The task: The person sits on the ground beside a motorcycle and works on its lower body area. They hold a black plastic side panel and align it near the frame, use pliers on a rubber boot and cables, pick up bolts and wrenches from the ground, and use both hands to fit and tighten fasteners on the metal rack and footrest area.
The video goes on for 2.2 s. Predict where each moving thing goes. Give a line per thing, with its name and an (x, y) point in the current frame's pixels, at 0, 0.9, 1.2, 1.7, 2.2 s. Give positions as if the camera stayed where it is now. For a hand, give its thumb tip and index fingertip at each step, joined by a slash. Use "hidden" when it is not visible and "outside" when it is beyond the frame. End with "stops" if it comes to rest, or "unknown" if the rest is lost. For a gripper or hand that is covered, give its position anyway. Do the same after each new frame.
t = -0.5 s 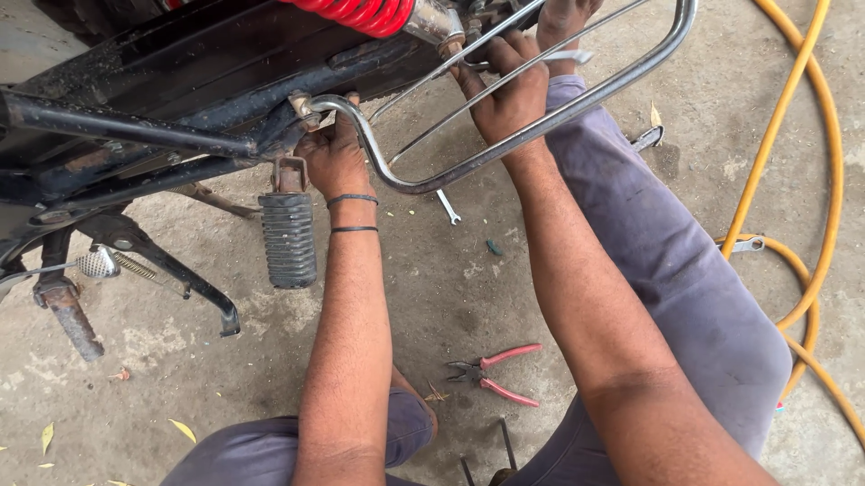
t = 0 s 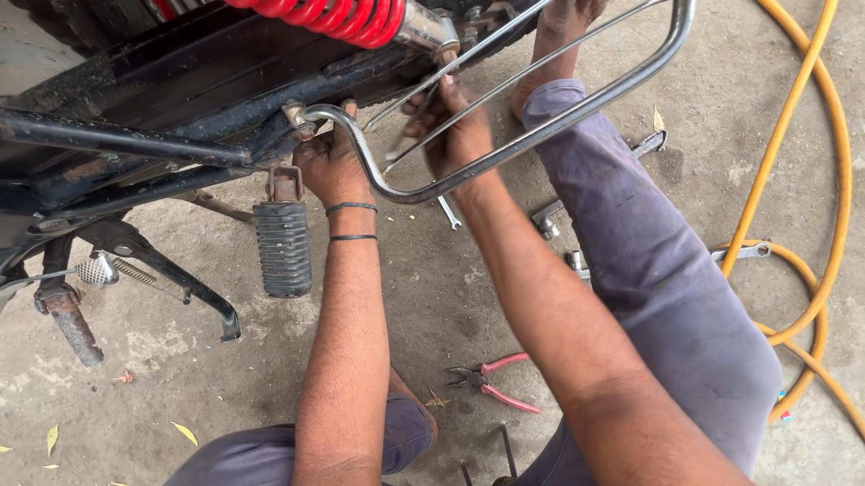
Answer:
silver open-end wrench: (414, 123) (427, 120) (432, 120) (525, 60) hidden
right hand: (450, 76)/(433, 81) (446, 71)/(463, 72) (442, 82)/(442, 83) (445, 75)/(469, 71) (443, 76)/(462, 75)

